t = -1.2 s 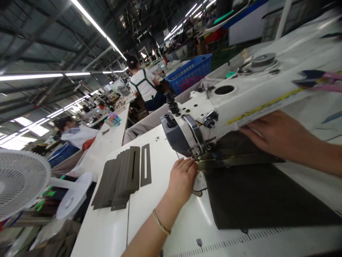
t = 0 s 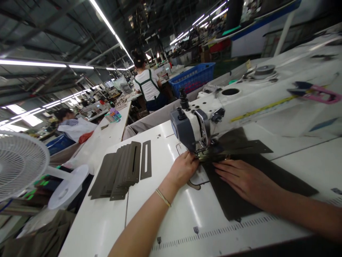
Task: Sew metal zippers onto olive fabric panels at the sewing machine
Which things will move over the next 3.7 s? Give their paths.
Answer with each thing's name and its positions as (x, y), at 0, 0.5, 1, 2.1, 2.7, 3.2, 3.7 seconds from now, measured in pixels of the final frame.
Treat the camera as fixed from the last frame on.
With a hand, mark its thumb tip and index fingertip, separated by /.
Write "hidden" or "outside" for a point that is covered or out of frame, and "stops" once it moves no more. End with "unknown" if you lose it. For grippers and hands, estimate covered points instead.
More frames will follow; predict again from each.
olive fabric panel with metal zipper: (246, 175) (244, 171) (239, 178) (235, 176) stops
left hand: (198, 163)/(199, 161) (196, 161)/(199, 161) (197, 162)/(198, 163) (197, 164)/(198, 163) (198, 170)/(199, 165) (191, 166)/(199, 164) (196, 165)/(198, 163)
right hand: (224, 175)/(213, 171) (226, 172)/(208, 167) (219, 157)/(212, 162) (210, 161)/(206, 165) (226, 172)/(212, 171) (216, 156)/(208, 160) (214, 155)/(205, 159)

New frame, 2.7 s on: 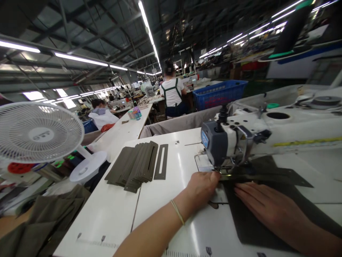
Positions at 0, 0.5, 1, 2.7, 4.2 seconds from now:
olive fabric panel with metal zipper: (267, 203) (267, 209) (264, 206) (257, 203) (271, 201)
left hand: (218, 186)/(219, 181) (210, 179)/(219, 180) (216, 180)/(218, 178) (209, 177)/(212, 172) (214, 175)/(220, 176)
right hand: (255, 197)/(237, 192) (243, 177)/(231, 179) (239, 175)/(228, 177) (232, 174)/(225, 176) (240, 192)/(229, 187)

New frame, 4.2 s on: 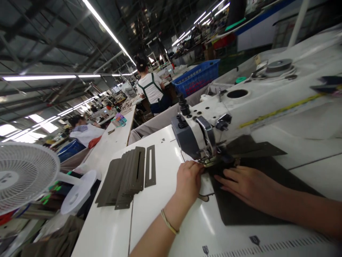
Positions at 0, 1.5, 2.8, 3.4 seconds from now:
olive fabric panel with metal zipper: (254, 182) (263, 180) (250, 182) (240, 187)
left hand: (200, 169)/(206, 168) (209, 171)/(210, 171) (205, 172)/(206, 170) (199, 172)/(203, 168)
right hand: (224, 181)/(216, 178) (218, 175)/(211, 166) (217, 172)/(206, 165) (261, 175)/(240, 165)

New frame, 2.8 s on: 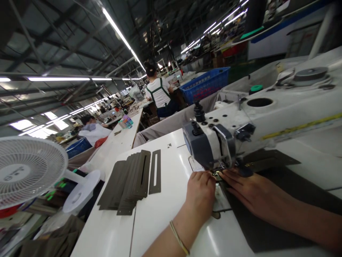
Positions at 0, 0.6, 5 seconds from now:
olive fabric panel with metal zipper: (270, 200) (258, 205) (271, 202)
left hand: (215, 182)/(216, 181) (209, 182)/(213, 178) (214, 192)/(217, 196)
right hand: (229, 184)/(217, 175) (284, 193)/(257, 179) unknown

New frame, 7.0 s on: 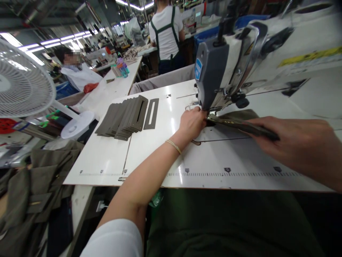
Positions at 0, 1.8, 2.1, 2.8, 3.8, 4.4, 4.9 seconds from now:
olive fabric panel with metal zipper: (240, 123) (241, 137) (239, 134) (237, 140) (234, 138) (235, 140) (235, 141)
left hand: (202, 119)/(203, 118) (203, 126)/(200, 128) (203, 130)/(200, 129) (201, 122)/(205, 120) (206, 124)/(207, 124) (201, 124)/(206, 123) (204, 132)/(209, 129)
right hand: (253, 128)/(245, 124) (251, 163)/(225, 156) (237, 152)/(229, 144) (220, 123)/(207, 123) (220, 124)/(206, 121) (217, 120)/(205, 120) (217, 129)/(208, 122)

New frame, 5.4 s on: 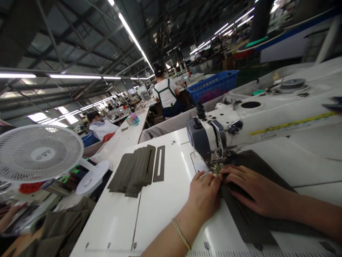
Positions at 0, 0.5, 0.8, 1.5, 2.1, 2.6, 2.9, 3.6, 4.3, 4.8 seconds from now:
olive fabric panel with metal zipper: (256, 193) (250, 186) (252, 187) (252, 181) (250, 179) (254, 184) (252, 179) (250, 175) (244, 171) (243, 169)
left hand: (218, 190)/(223, 178) (217, 189)/(220, 186) (224, 192)/(224, 186) (223, 184)/(224, 182) (227, 210)/(230, 194) (233, 205)/(235, 203) (234, 205)/(236, 205) (227, 194)/(232, 198) (221, 181)/(224, 186) (221, 179)/(222, 184)
right hand: (232, 189)/(224, 185) (226, 184)/(219, 181) (231, 193)/(219, 179) (233, 184)/(223, 177) (251, 206)/(235, 201) (251, 213)/(235, 207) (241, 206)/(229, 197) (232, 182)/(221, 172) (224, 169)/(219, 170) (220, 166)/(223, 167)

